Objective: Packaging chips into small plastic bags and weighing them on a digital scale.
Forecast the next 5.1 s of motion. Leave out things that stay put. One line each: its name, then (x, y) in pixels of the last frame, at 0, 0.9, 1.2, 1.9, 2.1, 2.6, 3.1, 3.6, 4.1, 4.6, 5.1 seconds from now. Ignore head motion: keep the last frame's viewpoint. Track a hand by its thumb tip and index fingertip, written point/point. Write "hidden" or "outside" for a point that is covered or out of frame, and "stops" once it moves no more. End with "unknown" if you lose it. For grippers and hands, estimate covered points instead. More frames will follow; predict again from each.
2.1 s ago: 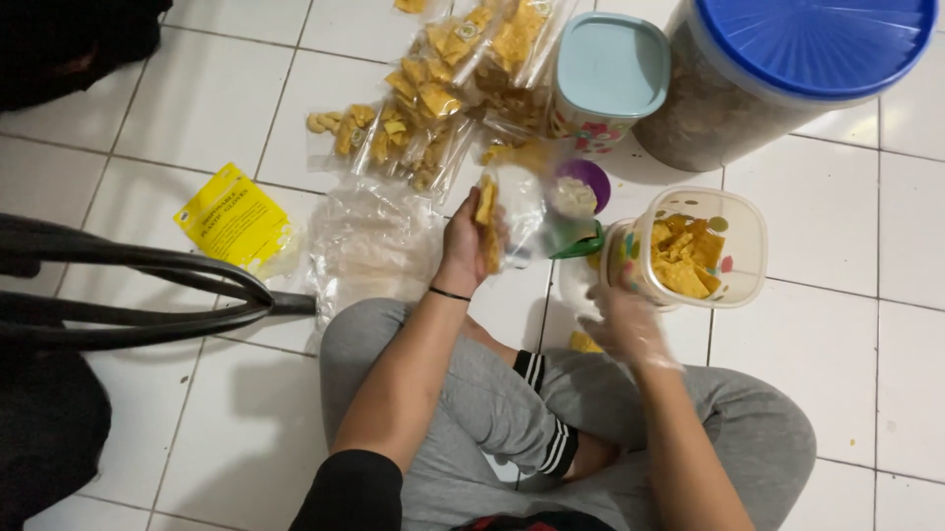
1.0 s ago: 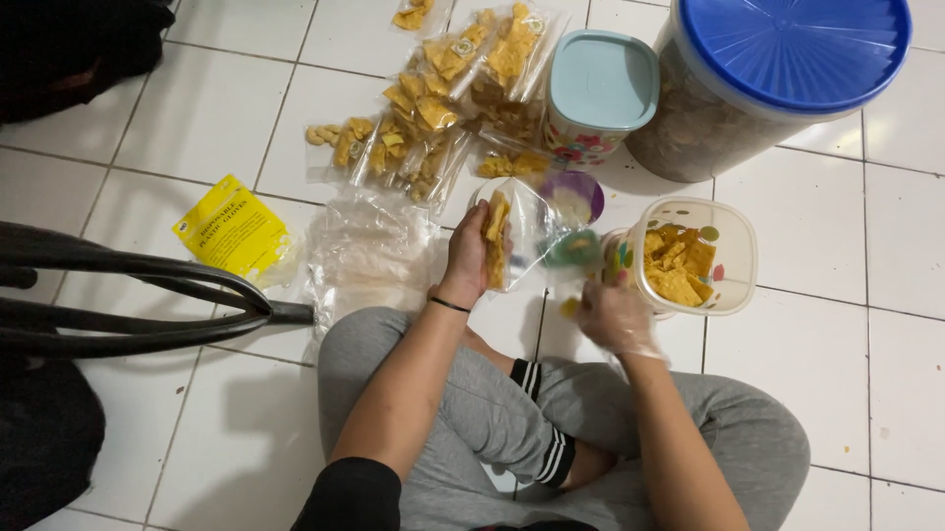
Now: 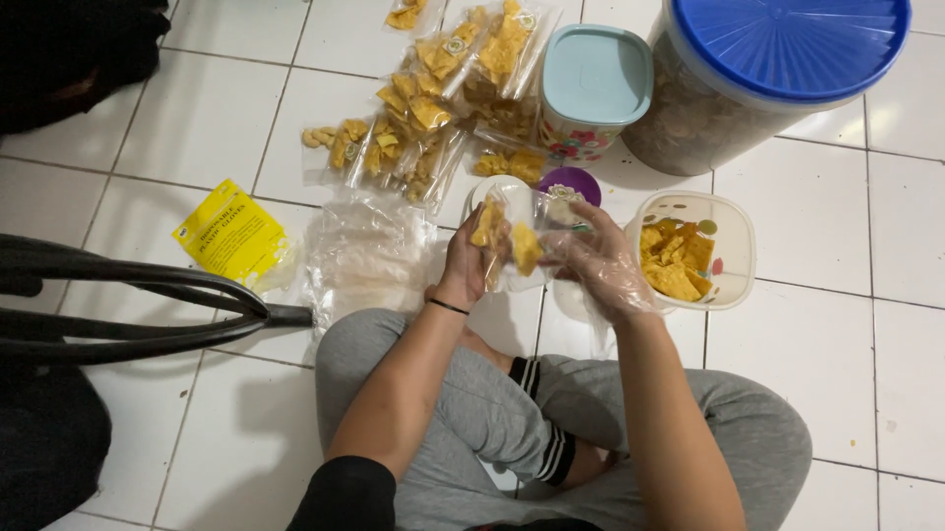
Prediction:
small clear plastic bag of chips: (511, 236) (551, 248) (561, 249) (549, 265) (546, 253) (516, 217) (503, 212) (506, 221) (513, 224) (533, 235) (538, 239)
small yellow chip piece: hidden hidden hidden hidden hidden hidden hidden hidden (550, 285) (598, 212) (616, 210)
left hand: (480, 204)/(495, 211) (501, 218)/(512, 231) (501, 225)/(506, 231) (536, 244)/(548, 237) (471, 200)/(481, 203) (499, 195)/(516, 216) (485, 199)/(496, 214) (488, 204)/(493, 222) (486, 206)/(491, 227) (492, 210)/(495, 231) (492, 213)/(498, 233)
right hand: (553, 242)/(576, 201) (596, 215)/(605, 219) (588, 216)/(596, 230) (565, 242)/(566, 253) (572, 231)/(578, 240) (603, 208)/(583, 230) (582, 260)/(585, 265) (581, 273)/(581, 280) (561, 285)/(558, 280) (617, 220)/(615, 204) (632, 217)/(636, 201)

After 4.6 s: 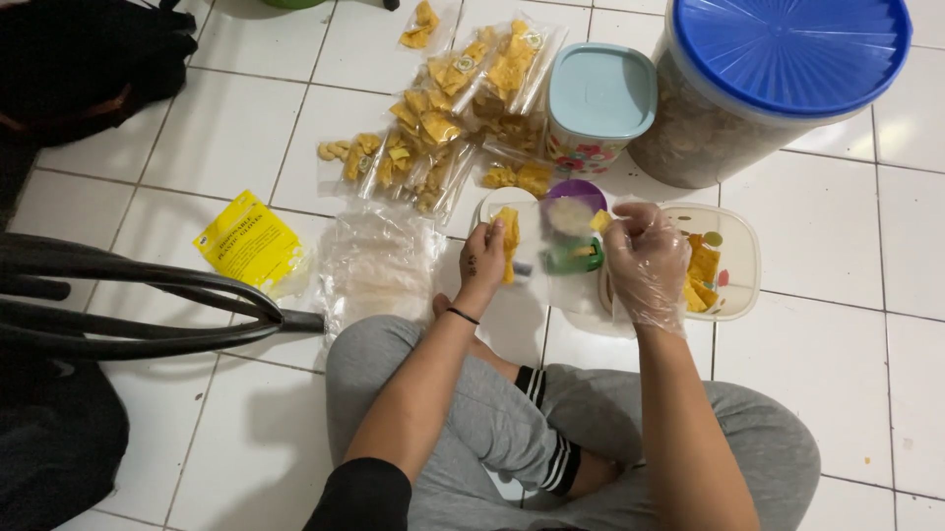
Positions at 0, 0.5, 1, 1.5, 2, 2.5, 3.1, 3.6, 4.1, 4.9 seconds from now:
small clear plastic bag of chips: (539, 245) (543, 248) (541, 245) (513, 219) (534, 253) (509, 204) (506, 197) (505, 198) (566, 255) (677, 292)
left hand: (499, 220)/(501, 241) (499, 223)/(504, 242) (496, 223)/(506, 236) (482, 216)/(496, 221) (494, 231)/(498, 236) (459, 207)/(464, 208) (471, 206)/(476, 212) (472, 206)/(474, 207) (530, 260)/(534, 241) (652, 287)/(641, 266)
right hand: (618, 229)/(616, 213) (633, 226)/(637, 210) (598, 232)/(605, 219) (532, 284)/(578, 221) (579, 227)/(561, 238) (548, 191)/(558, 182) (547, 195)/(561, 188) (537, 180)/(540, 179) (616, 208)/(616, 213) (695, 313)/(700, 307)

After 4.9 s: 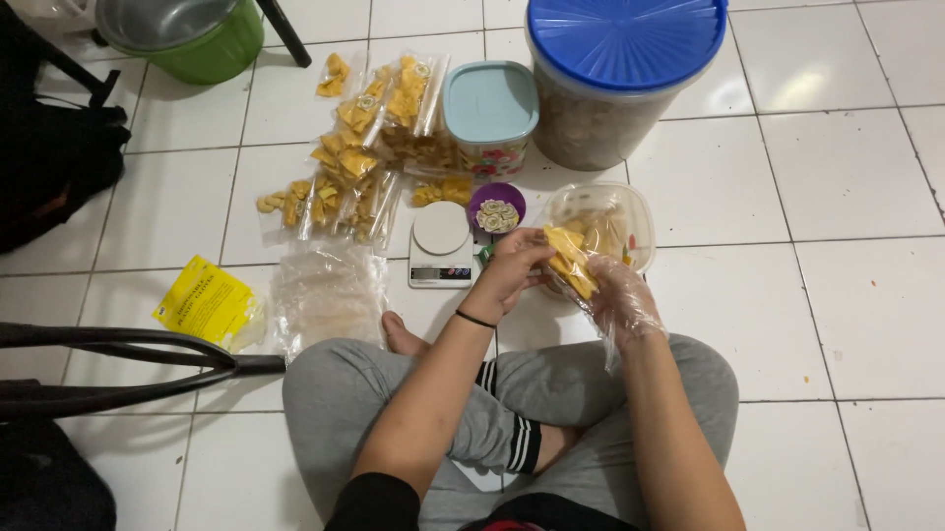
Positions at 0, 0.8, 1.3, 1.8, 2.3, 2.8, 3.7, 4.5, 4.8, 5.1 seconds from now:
small clear plastic bag of chips: (576, 251) (577, 259) (577, 249) (477, 252) (471, 243) (450, 205) (433, 206) (431, 208) (507, 258) (546, 251)
left hand: (554, 251)/(545, 235) (541, 221)/(545, 224) (540, 250)/(545, 248) (457, 285)/(468, 254) (452, 274)/(453, 260) (404, 221)/(390, 217) (402, 218)/(392, 216) (429, 221)/(395, 208) (486, 270)/(488, 266) (522, 257)/(523, 262)
right hand: (593, 265)/(598, 260) (600, 277)/(595, 268) (586, 273)/(580, 262) (488, 253)/(491, 255) (469, 241)/(474, 241) (454, 200)/(459, 198) (473, 185)/(494, 173) (460, 213)/(459, 210) (538, 216)/(541, 214) (568, 284)/(574, 239)

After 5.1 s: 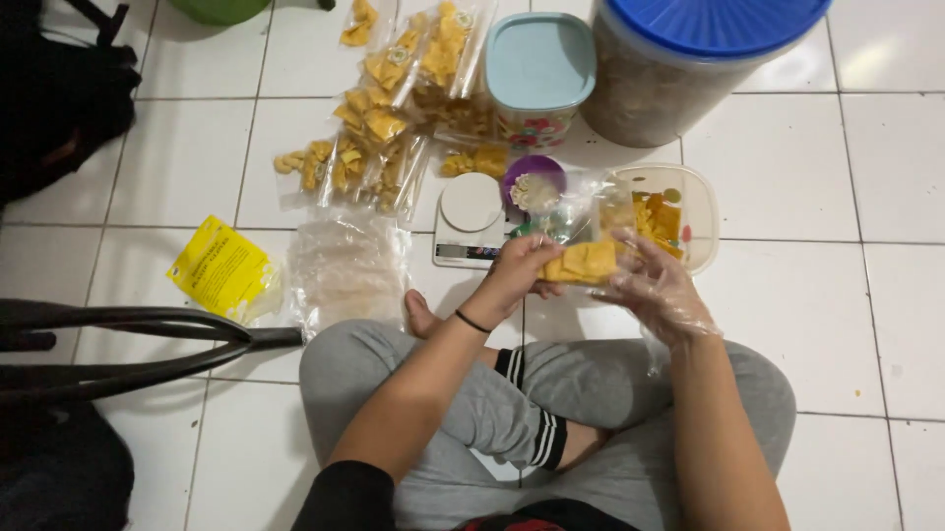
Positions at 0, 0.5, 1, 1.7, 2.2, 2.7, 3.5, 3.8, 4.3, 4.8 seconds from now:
small clear plastic bag of chips: (585, 239) (645, 234) (649, 240) (567, 246) (456, 195) (454, 191) (453, 190) (456, 190) (468, 221) (469, 231)
left hand: (558, 244)/(558, 249) (637, 233)/(632, 216) (625, 231)/(630, 206) (533, 245)/(536, 232) (401, 210)/(396, 205) (415, 195)/(407, 193) (419, 191)/(414, 190) (424, 194)/(418, 193) (452, 206)/(464, 223) (454, 210)/(455, 210)
right hand: (610, 278)/(617, 228) (671, 241)/(675, 245) (690, 226)/(671, 242) (620, 243)/(615, 238) (500, 178)/(507, 171) (504, 182)/(520, 167) (497, 160)/(529, 145) (493, 168)/(512, 151) (483, 232)/(488, 225) (616, 213)/(620, 193)

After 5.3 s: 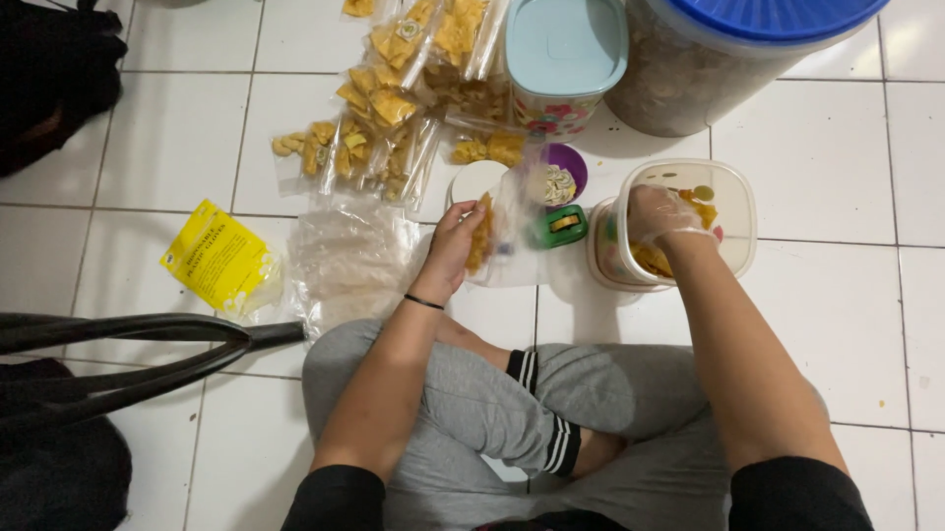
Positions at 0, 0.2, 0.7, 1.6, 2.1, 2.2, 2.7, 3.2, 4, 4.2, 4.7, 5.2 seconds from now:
small clear plastic bag of chips: (499, 232) (503, 235) (504, 235) (504, 234) (505, 236) (504, 234) (506, 235) (517, 231) (518, 282) (520, 281) (512, 250) (479, 187)
small yellow chip piece: hidden hidden hidden hidden hidden hidden hidden (588, 228) (532, 272) (549, 267) hidden hidden
left hand: (483, 208)/(482, 206) (484, 209)/(482, 207) (485, 210)/(481, 208) (484, 209)/(480, 207) (485, 209)/(481, 207) (485, 209)/(480, 207) (486, 213)/(486, 207) (486, 211)/(482, 205) (520, 252)/(511, 277) (520, 246)/(512, 274) (478, 207)/(476, 232) (406, 178)/(403, 179)
right hand: (622, 233)/(632, 219) (624, 241)/(634, 225) (617, 256)/(620, 236) (627, 269)/(632, 256) (627, 268)/(631, 258) (627, 267)/(633, 260) (670, 225)/(662, 210) (600, 234)/(595, 209) (542, 277)/(541, 275) (551, 273)/(554, 259) (495, 283)/(548, 215) (516, 156)/(532, 153)

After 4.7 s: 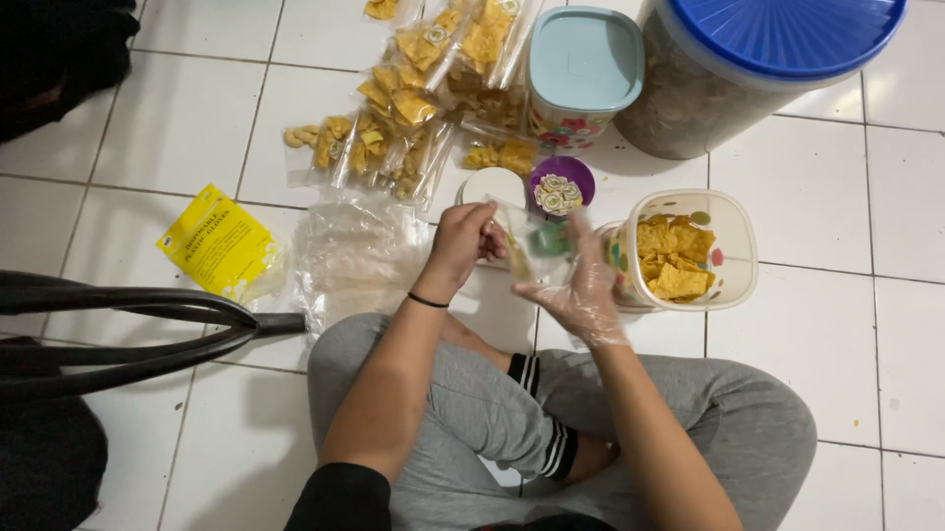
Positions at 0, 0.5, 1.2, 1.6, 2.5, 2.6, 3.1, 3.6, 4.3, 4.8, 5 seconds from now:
small clear plastic bag of chips: (523, 251) (493, 186) (491, 174) (490, 176) (469, 189) (464, 186) (455, 205) (459, 210) (490, 225) stops
left hand: (493, 205)/(489, 230) (424, 170)/(420, 172) (444, 170)/(440, 166) (447, 168)/(445, 166) (438, 179)/(437, 197) (441, 180)/(457, 204) (429, 190)/(443, 194) (433, 192)/(442, 202) (463, 193)/(465, 209) stops
right hand: (509, 282)/(564, 219) (530, 159)/(544, 158) (541, 174)/(561, 158) (528, 162)/(548, 150) (485, 194)/(477, 192) (476, 209)/(472, 207) (525, 278)/(514, 251) (526, 270)/(536, 264) (653, 255)/(639, 233) (611, 259)/(621, 233) (609, 258)/(618, 236)

